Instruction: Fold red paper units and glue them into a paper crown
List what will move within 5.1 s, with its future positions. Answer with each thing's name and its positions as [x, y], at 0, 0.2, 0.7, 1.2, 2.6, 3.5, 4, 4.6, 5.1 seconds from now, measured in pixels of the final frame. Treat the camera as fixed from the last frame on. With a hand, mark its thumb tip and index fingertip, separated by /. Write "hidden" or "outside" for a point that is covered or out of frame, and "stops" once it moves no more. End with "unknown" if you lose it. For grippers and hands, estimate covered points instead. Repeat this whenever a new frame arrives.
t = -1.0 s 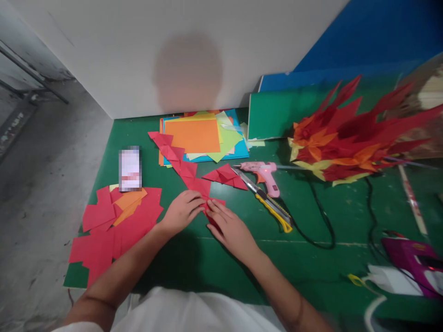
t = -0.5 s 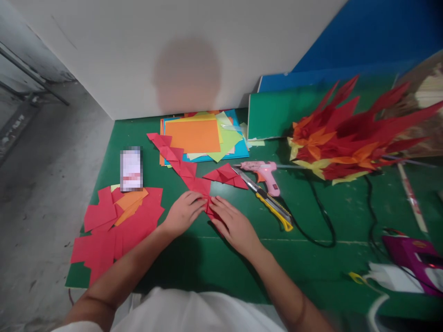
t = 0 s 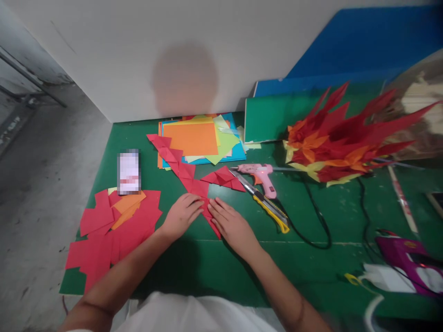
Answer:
left hand: [203, 207]/[205, 205] [203, 208]/[205, 205] [202, 208]/[205, 204] [203, 208]/[206, 203] [202, 199]/[200, 199] [204, 202]/[201, 199] [204, 202]/[205, 199] [203, 202]/[201, 195] [203, 202]/[197, 196]
right hand: [214, 217]/[206, 205] [214, 217]/[205, 205] [213, 216]/[204, 203] [213, 215]/[203, 202] [213, 215]/[203, 203] [212, 215]/[204, 203] [216, 213]/[207, 203] [255, 178]/[266, 176] [260, 178]/[273, 174]

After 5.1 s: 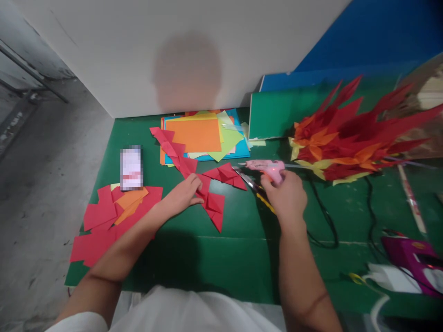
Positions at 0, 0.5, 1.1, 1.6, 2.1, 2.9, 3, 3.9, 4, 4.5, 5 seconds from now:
long chain of folded red paper units: [186, 168] [186, 167] [187, 167] [187, 167] [186, 167] [187, 168] [187, 168] [179, 161] stops
pink hot glue gun: [271, 170] [233, 182] [230, 182] [233, 194] [243, 178] [267, 166] stops
left hand: [206, 200]/[200, 193] [206, 200]/[199, 193] [206, 200]/[199, 194] [207, 201]/[198, 193] [203, 199]/[203, 186] [204, 198]/[207, 197] [204, 199]/[207, 196] [194, 187]/[197, 185] [195, 187]/[198, 184] [199, 187]/[200, 184] [201, 191]/[202, 184]
right hand: [264, 176]/[277, 172] [231, 189]/[240, 181] [231, 189]/[234, 186] [229, 198]/[239, 194] [244, 185]/[254, 178] [270, 173]/[274, 172] [270, 174]/[274, 172] [204, 206]/[199, 193] [204, 206]/[198, 194] [230, 183]/[221, 174] [228, 180]/[226, 183]

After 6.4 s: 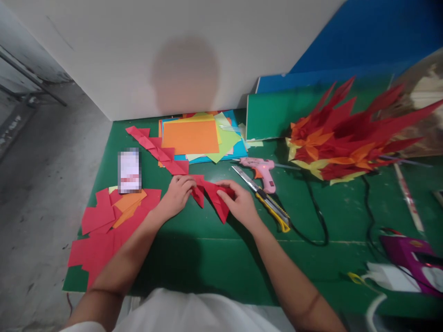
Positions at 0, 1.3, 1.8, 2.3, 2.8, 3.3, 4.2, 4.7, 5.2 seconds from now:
folded red paper triangle unit: [217, 198] [212, 207] [213, 206] [212, 207] [211, 208] [210, 209] [207, 208] stops
left hand: [190, 188]/[196, 189] [203, 207]/[199, 192] [203, 199]/[198, 193] stops
right hand: [219, 190]/[215, 186] [208, 197]/[201, 193] [206, 208]/[205, 196] [211, 206]/[201, 205] [210, 208]/[201, 205] [209, 206]/[200, 204] [206, 209]/[201, 202] [206, 207]/[200, 203] [206, 204]/[199, 199]

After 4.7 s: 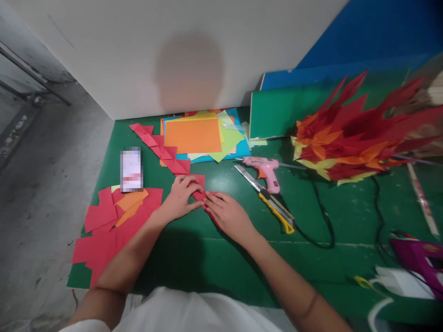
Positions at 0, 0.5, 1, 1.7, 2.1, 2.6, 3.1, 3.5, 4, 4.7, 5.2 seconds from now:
pink hot glue gun: [267, 168] [267, 168] [267, 168] [267, 168] [267, 168] [265, 167] [266, 168] [264, 170] [261, 164] [224, 181] [227, 180]
left hand: [203, 201]/[202, 193] [203, 201]/[201, 192] [203, 201]/[201, 192] [199, 189]/[201, 191] [198, 191]/[204, 187] [194, 195]/[195, 195] [192, 196]/[194, 197] stops
right hand: [207, 206]/[201, 202] [208, 203]/[200, 198] [208, 201]/[201, 193] [207, 204]/[207, 208] [208, 204]/[205, 208] [262, 172]/[271, 172] [256, 173]/[269, 173] [263, 175]/[269, 177] [265, 176]/[269, 166] [228, 187]/[230, 182] [231, 187]/[231, 179]

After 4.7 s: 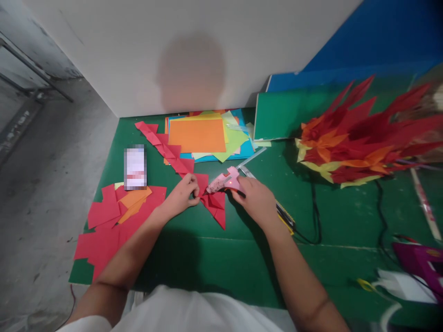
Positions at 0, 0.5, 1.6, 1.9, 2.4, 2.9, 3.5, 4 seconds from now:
pink hot glue gun: [228, 181] [232, 180] [257, 168] [279, 163] [288, 167] stops
left hand: [197, 196]/[196, 196] [196, 196]/[196, 197] [197, 194]/[199, 187] [197, 194]/[198, 194] [198, 194]/[203, 195] [199, 195]/[204, 194] [202, 195]/[206, 193] [202, 197]/[210, 191]
right hand: [232, 187]/[233, 182] [235, 187]/[235, 179] [262, 177]/[268, 169] [283, 175]/[289, 169] [288, 177]/[294, 171] [251, 184]/[242, 179] [216, 206]/[205, 202] [216, 206]/[206, 204]

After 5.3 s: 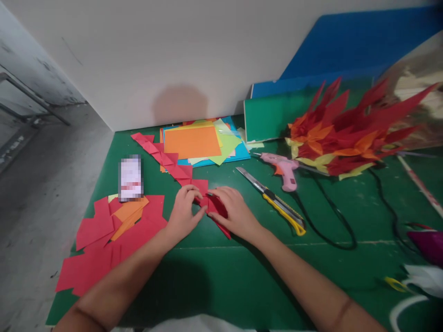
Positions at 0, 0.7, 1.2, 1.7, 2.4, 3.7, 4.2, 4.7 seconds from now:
long chain of folded red paper units: [179, 172] [176, 180] [164, 189] [193, 219] [203, 215] [201, 211] [204, 214] [205, 213]
folded red paper triangle unit: [217, 212] [224, 214] [229, 200] [250, 191] [263, 188] hidden hidden hidden
left hand: [203, 204]/[202, 200] [143, 167]/[145, 166] [104, 147]/[114, 156] [153, 170]/[146, 185] [160, 168]/[161, 179] [185, 196]/[194, 198] [194, 212]/[192, 205] [200, 217]/[202, 203]
right hand: [209, 210]/[207, 194] [226, 214]/[218, 215] [233, 200]/[220, 199] [238, 195]/[263, 166] [251, 192]/[242, 195] [227, 206]/[220, 208] [225, 199]/[219, 202] [224, 199]/[217, 202]

